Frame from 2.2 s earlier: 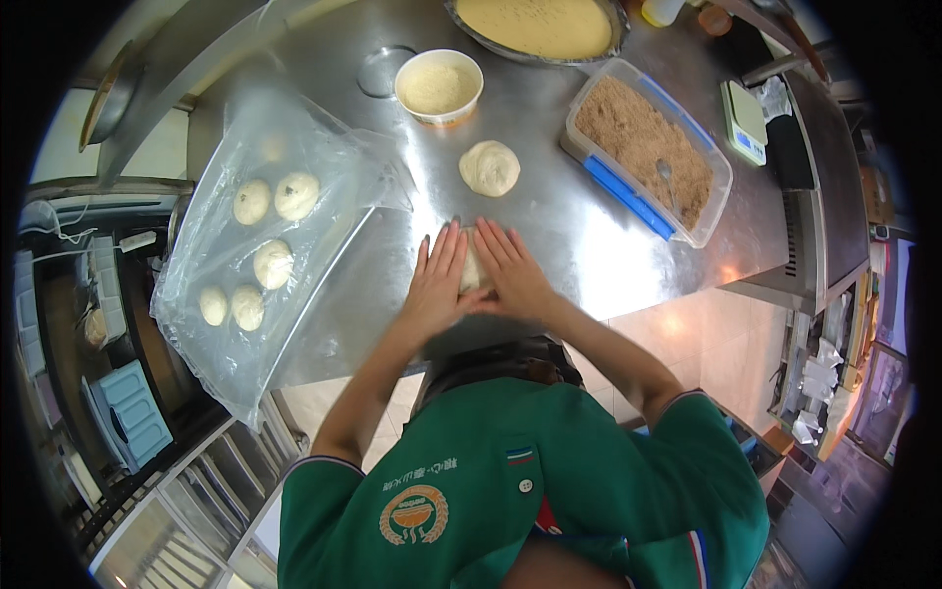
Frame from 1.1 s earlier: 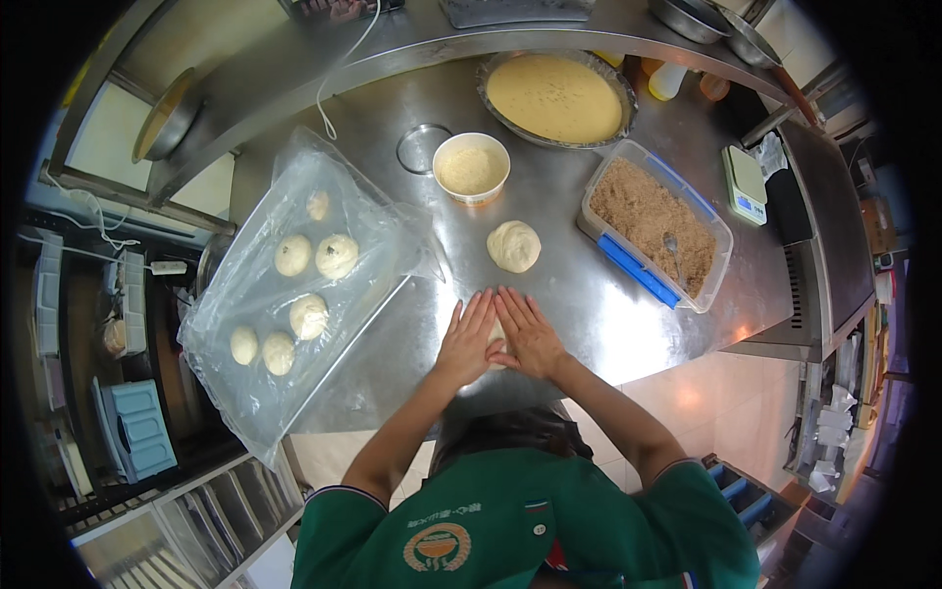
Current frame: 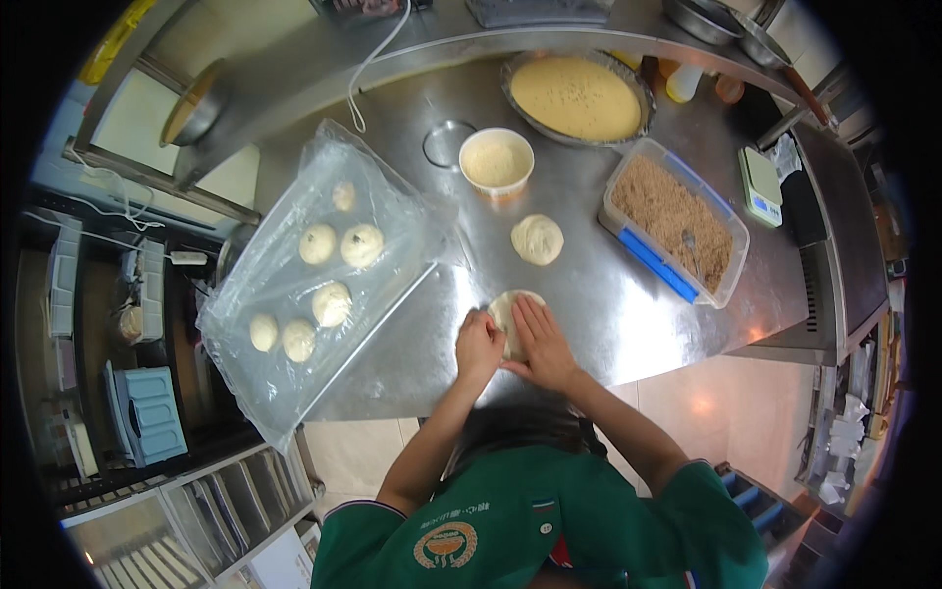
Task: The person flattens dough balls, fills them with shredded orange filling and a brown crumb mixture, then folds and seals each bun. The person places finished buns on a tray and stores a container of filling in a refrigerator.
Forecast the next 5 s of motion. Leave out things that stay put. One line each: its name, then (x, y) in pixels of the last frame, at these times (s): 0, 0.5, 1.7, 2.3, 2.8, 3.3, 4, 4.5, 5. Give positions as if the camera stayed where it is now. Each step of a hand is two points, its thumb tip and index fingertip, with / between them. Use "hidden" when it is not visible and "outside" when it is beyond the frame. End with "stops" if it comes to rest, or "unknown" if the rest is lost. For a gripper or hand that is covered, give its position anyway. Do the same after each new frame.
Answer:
piece of white bun dough: (517, 324) (546, 308) (601, 255) (590, 254) (611, 231) (613, 220) (655, 206) (649, 202) (623, 199)
metal spoon: (692, 247) (692, 247) (692, 253) (693, 240) (700, 234) (680, 233) (692, 197) (680, 199) (676, 234)
left hand: (497, 328)/(491, 327) (505, 288)/(535, 281) (565, 225)/(597, 217) (560, 227)/(593, 221) (579, 205)/(610, 199) (585, 193)/(612, 189) (630, 182)/(652, 175) (618, 175)/(644, 169) (596, 174)/(622, 165)
right hand: (505, 365)/(515, 309) (550, 343)/(555, 307) (701, 245)/(700, 237) (702, 249)/(694, 238) (713, 219)/(705, 222) (709, 225)/(694, 228) (729, 234)/(721, 226) (737, 220)/(725, 214) (712, 234)/(698, 235)

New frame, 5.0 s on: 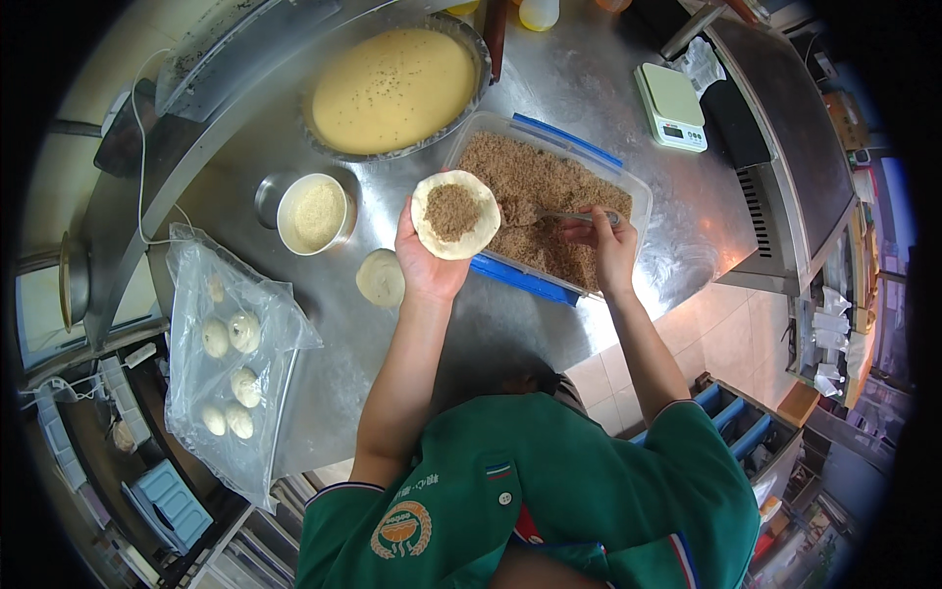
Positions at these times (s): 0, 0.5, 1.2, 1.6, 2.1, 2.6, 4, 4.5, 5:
piece of white bun dough: (455, 214) (466, 214) (482, 216) (466, 258) (423, 310) (371, 332) (376, 349) (390, 355) (392, 370)
metal spoon: (551, 216) (531, 207) (580, 202) (572, 229) (562, 230) stops
right hand: (597, 207)/(580, 210) (593, 231)/(579, 219) (611, 226)/(608, 214) (589, 234)/(593, 218) (476, 285)/(480, 273) (401, 319)/(405, 313) (376, 334)/(368, 330) (379, 347)/(370, 344) (378, 373)/(366, 367)

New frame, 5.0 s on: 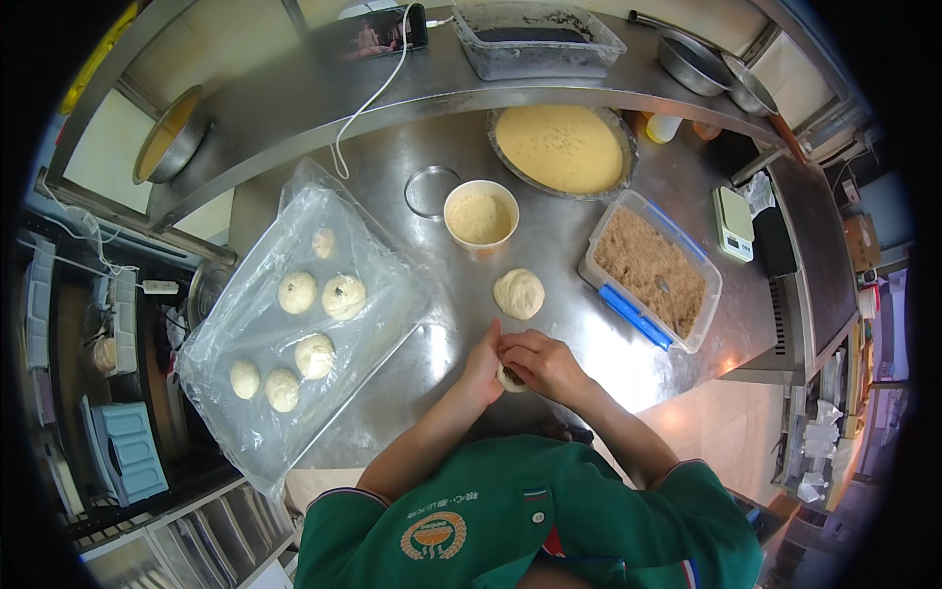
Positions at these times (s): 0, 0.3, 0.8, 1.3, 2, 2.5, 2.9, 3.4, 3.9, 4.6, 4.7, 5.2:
piece of white bun dough: (512, 373) (512, 372) (513, 358) (509, 357) (503, 343) (503, 344) (510, 330) (507, 329) (508, 320) (515, 331) (507, 325) (488, 312)
left hand: (495, 322)/(521, 332) (494, 320)/(522, 335) (497, 324)/(518, 316) (492, 318)/(525, 329) (478, 311)/(513, 314) (491, 307)/(512, 316) (474, 282)/(515, 285) (495, 282)/(526, 287) (476, 275)/(515, 290) (490, 270)/(529, 298) (474, 267)/(517, 291) (430, 282)/(486, 287)
right hand: (513, 366)/(508, 356) (515, 363)/(513, 354) (520, 345)/(518, 334) (519, 361)/(513, 342) (513, 336)/(513, 326) (515, 349)/(509, 336) (520, 328)/(517, 315) (523, 332)/(517, 324) (522, 333)/(515, 321) (535, 343)/(517, 324) (530, 341)/(523, 317) (498, 319)/(503, 302)

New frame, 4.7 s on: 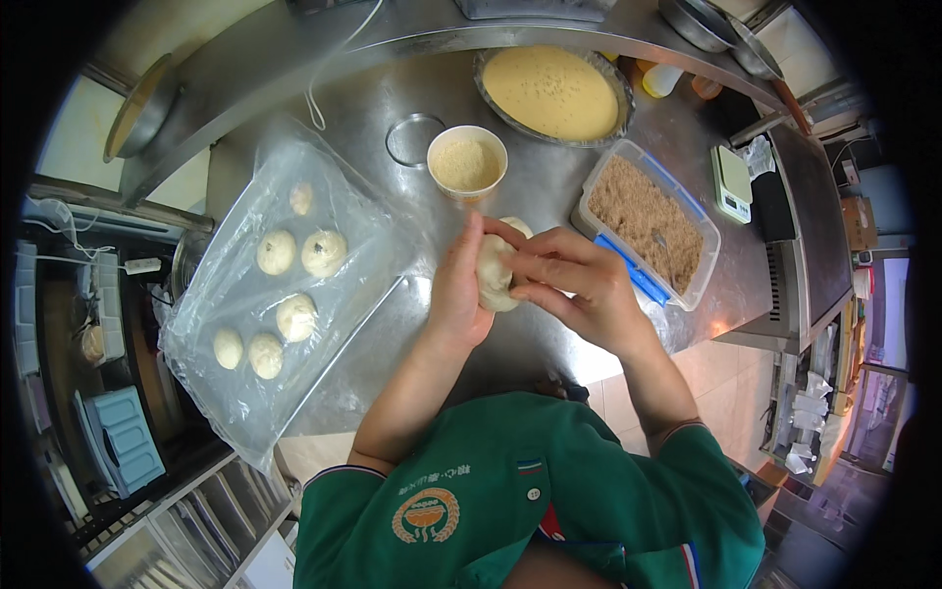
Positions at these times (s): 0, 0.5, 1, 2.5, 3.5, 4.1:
piece of white bun dough: (497, 274) (476, 260) (480, 248) (493, 236) (506, 227) (467, 171)
left hand: (461, 212)/(508, 238) (411, 227)/(474, 232) (407, 197)/(461, 215) (433, 209)/(507, 199) (377, 192)/(454, 146) (474, 167)/(470, 155)
right hand: (524, 292)/(516, 264) (488, 267)/(494, 247) (496, 267)/(506, 234) (500, 277)/(491, 201) (502, 235)/(508, 181) (509, 320)/(506, 299)

